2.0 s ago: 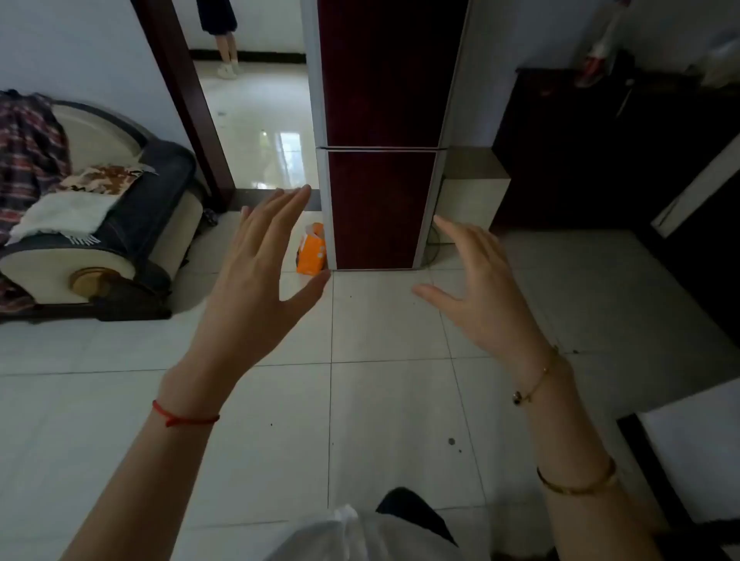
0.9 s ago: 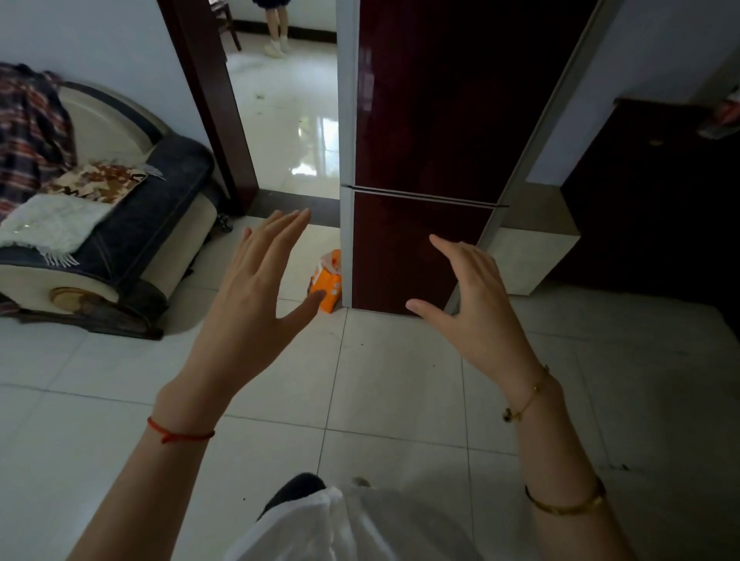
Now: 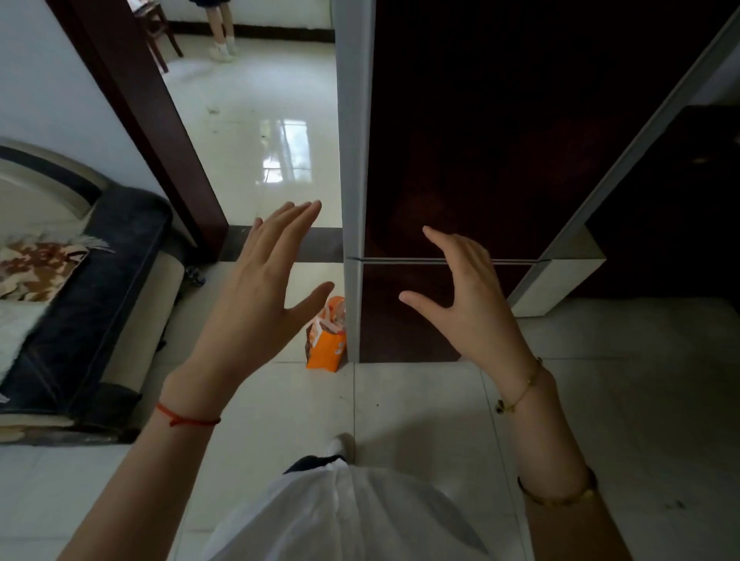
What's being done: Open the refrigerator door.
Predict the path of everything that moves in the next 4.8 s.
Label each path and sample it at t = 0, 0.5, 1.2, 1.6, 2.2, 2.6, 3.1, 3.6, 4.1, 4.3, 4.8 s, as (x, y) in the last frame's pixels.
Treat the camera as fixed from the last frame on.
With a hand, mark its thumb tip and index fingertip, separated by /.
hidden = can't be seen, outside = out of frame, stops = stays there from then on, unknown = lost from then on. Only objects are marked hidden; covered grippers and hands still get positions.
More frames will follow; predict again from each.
dark red upper refrigerator door: (497, 121) (497, 121) (499, 96) (505, 91) (513, 97) (522, 110) (563, 137) (668, 181) outside outside outside
left hand: (332, 285)/(313, 205) (331, 210)/(320, 148) (366, 131)/(337, 96) (360, 129)/(345, 102) (348, 142)/(348, 128) (366, 118)/(379, 106) (418, 164)/(452, 145) (516, 211)/(550, 156) (578, 256)/(628, 206) (602, 268)/(658, 225) (713, 311)/outside
right hand: (402, 292)/(425, 228) (388, 231)/(414, 184) (392, 175)/(414, 133) (385, 172)/(410, 127) (377, 154)/(414, 103) (378, 164)/(433, 110) (445, 201)/(509, 157) (558, 269)/(629, 232) (704, 340)/outside outside outside

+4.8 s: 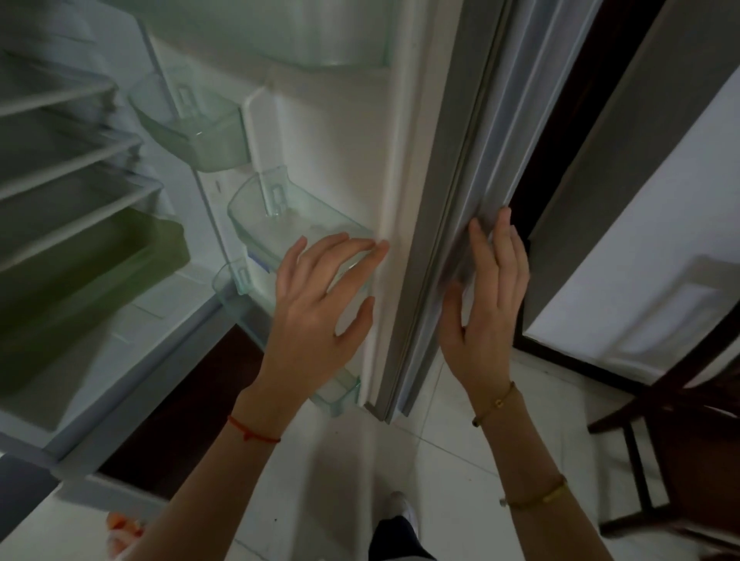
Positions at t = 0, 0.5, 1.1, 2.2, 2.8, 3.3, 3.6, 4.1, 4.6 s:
dark red upper refrigerator door: (347, 168) (371, 137) (366, 122) (327, 94) (317, 102) (323, 112) (342, 105) stops
left hand: (365, 290)/(374, 246) (435, 235)/(444, 197) (462, 188)/(465, 152) (449, 127)/(443, 100) (443, 123)/(428, 94) (449, 127)/(432, 94) (453, 129)/(438, 92) (460, 174)/(434, 148) (442, 253)/(410, 241)
right hand: (459, 275)/(479, 226) (501, 214)/(522, 168) (496, 161)/(514, 123) (453, 109)/(460, 80) (443, 104)/(444, 79) (450, 107)/(451, 83) (468, 109)/(466, 85) (468, 163)/(450, 147) (434, 230)/(401, 226)

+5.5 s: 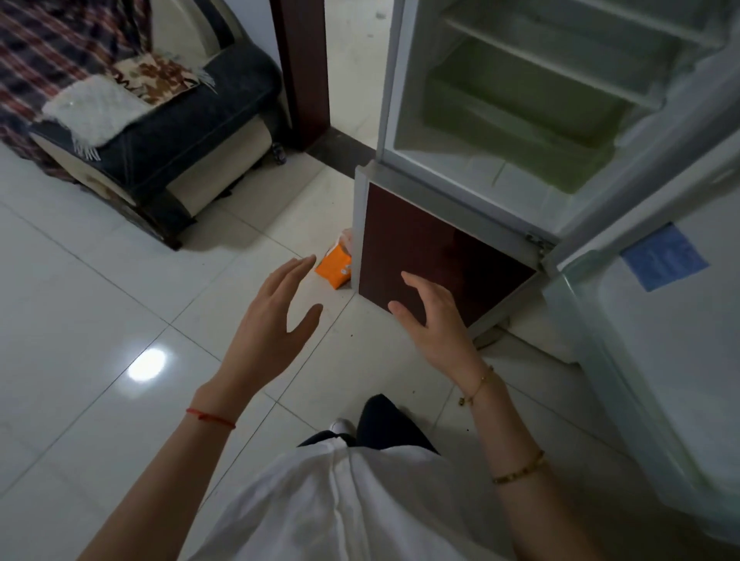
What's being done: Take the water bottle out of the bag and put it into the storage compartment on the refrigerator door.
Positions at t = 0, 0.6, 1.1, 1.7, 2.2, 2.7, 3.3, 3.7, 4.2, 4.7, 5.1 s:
orange bag with white handles: (336, 263) (336, 263) (336, 263) (336, 263) (336, 263) (345, 255) (347, 265) (347, 262) (341, 255) (317, 254) (305, 245)
red-capped water bottle: hidden hidden hidden hidden hidden hidden hidden hidden (337, 219) (316, 201) (302, 170)
red-capped water bottle: hidden hidden hidden hidden hidden hidden hidden hidden (330, 232) (301, 214) (283, 183)
red-capped water bottle: hidden hidden hidden hidden hidden hidden hidden hidden (332, 244) (305, 226) (286, 198)
green-capped water bottle: hidden hidden hidden hidden (372, 232) (372, 232) (372, 232) (372, 232) (355, 230) (329, 223) (320, 200)
left hand: (319, 308)/(311, 258) (292, 206)/(287, 176) (287, 158)/(284, 135) (273, 147)/(285, 129) (312, 179)/(322, 170) (338, 224)/(345, 218) (343, 242)/(346, 237) (337, 233)/(333, 233) (327, 219)/(330, 225) (304, 203)/(311, 208) (278, 172)/(293, 173)
right hand: (392, 302)/(403, 271) (353, 204)/(355, 192) (341, 167)/(341, 160) (322, 167)/(325, 172) (331, 201)/(335, 203) (350, 222)/(363, 229) (353, 226)/(361, 229) (354, 229)/(352, 232) (352, 223)/(346, 231) (329, 218)/(323, 220) (310, 198)/(304, 199)

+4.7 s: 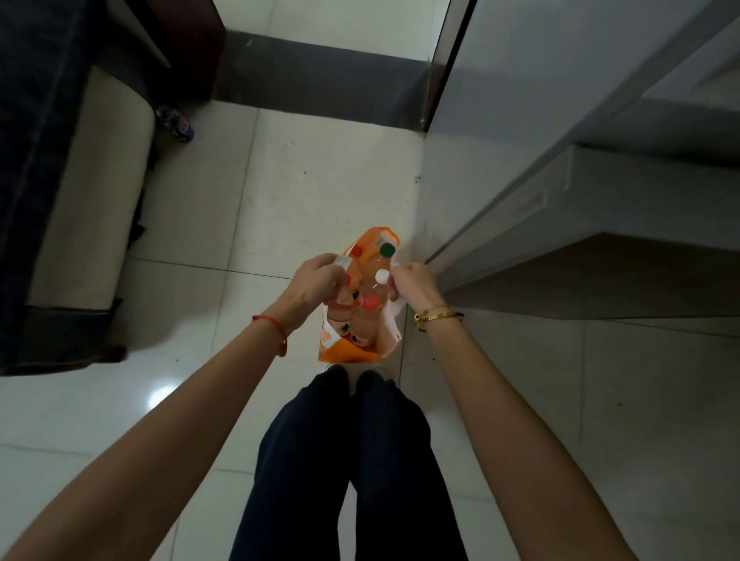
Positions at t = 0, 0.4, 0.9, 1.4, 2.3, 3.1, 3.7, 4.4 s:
orange bag with white handles: (361, 303) (380, 365) outside hidden hidden hidden hidden hidden
red-capped water bottle: (356, 257) (380, 288) hidden hidden hidden outside hidden hidden
red-capped water bottle: (342, 298) (349, 360) hidden hidden hidden hidden hidden hidden
red-capped water bottle: (365, 323) (393, 413) hidden hidden hidden hidden hidden hidden
green-capped water bottle: (379, 266) (413, 296) (641, 456) outside outside hidden hidden hidden
left hand: (343, 281)/(353, 275) (335, 359)/(364, 318) unknown
right hand: (396, 276)/(390, 287) (435, 347)/(429, 371) outside unknown

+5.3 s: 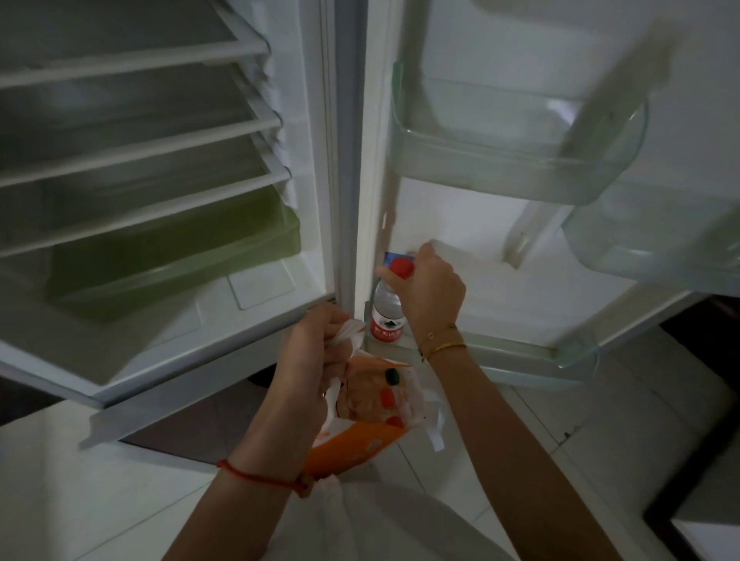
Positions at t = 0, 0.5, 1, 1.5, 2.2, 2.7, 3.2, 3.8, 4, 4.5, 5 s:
orange bag with white handles: (364, 422) (381, 447) (387, 457) (391, 449) (389, 436) (400, 418) (394, 412) (364, 441) (352, 455) (326, 481) (417, 482)
red-capped water bottle: (370, 398) (388, 418) (387, 419) (402, 394) (452, 303) (433, 308) stops
red-capped water bottle: (388, 421) (408, 447) (414, 450) (420, 454) (410, 430) (419, 419) (413, 412) (393, 429) (385, 429) (374, 427) (448, 423)
green-capped water bottle: (379, 382) (399, 404) (408, 413) (403, 407) (395, 399) (409, 387) (403, 382) (384, 404) (374, 419) (370, 441) (425, 450)
left hand: (345, 318)/(344, 347) (361, 340)/(361, 349) (369, 344)/(380, 352) (365, 337)/(373, 358) (357, 327)/(364, 354) (372, 327)/(376, 341) (374, 321)/(365, 331) (364, 332)/(351, 341) (359, 335)/(355, 345) (343, 348)/(316, 384) (414, 358)/(414, 373)
right hand: (377, 265)/(415, 262) (413, 382)/(421, 402) (400, 418)/(407, 423) (418, 362)/(437, 375) (471, 261)/(500, 274) (444, 256)/(466, 274) (459, 253)/(466, 276) (403, 412)/(414, 430) (385, 433)/(394, 436) (370, 426)/(391, 437) (462, 396)/(475, 393)

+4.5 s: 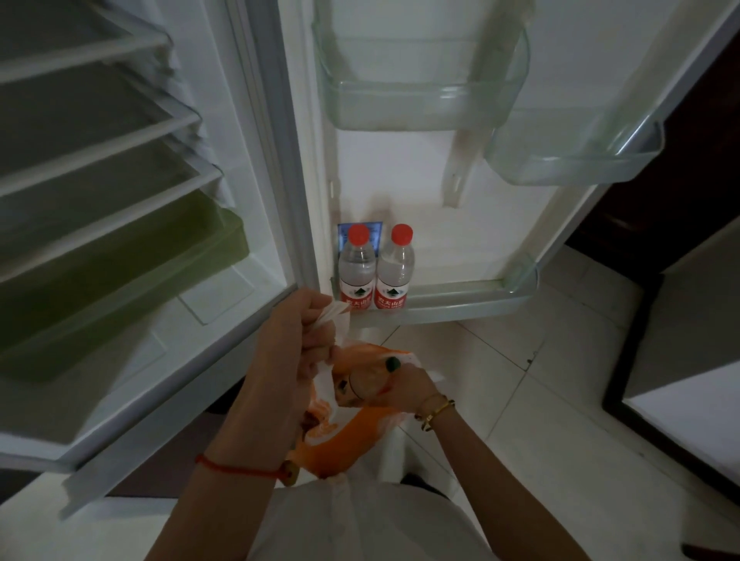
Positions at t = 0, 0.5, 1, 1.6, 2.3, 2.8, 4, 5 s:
orange bag with white handles: (350, 416) (427, 396) (463, 384) (484, 365) (518, 384) (573, 390) (543, 374) (544, 368)
red-capped water bottle: (370, 389) (434, 355) (489, 261) (446, 270) stops
green-capped water bottle: (379, 371) (424, 367) (464, 363) (486, 346) (435, 376) (443, 373) (532, 256) (488, 269)
left hand: (330, 304)/(318, 333) (395, 295)/(400, 306) (411, 291)/(418, 302) (426, 281)/(449, 301) (459, 288)/(472, 305) (503, 294)/(536, 313) (474, 285)/(494, 299) (484, 286)/(501, 303)
right hand: (366, 389)/(388, 391) (442, 327)/(451, 322) (503, 231)/(506, 219) (447, 246)/(440, 233) (451, 364)/(468, 373) (451, 356)/(454, 360) (537, 239)/(538, 219) (492, 254)/(499, 240)

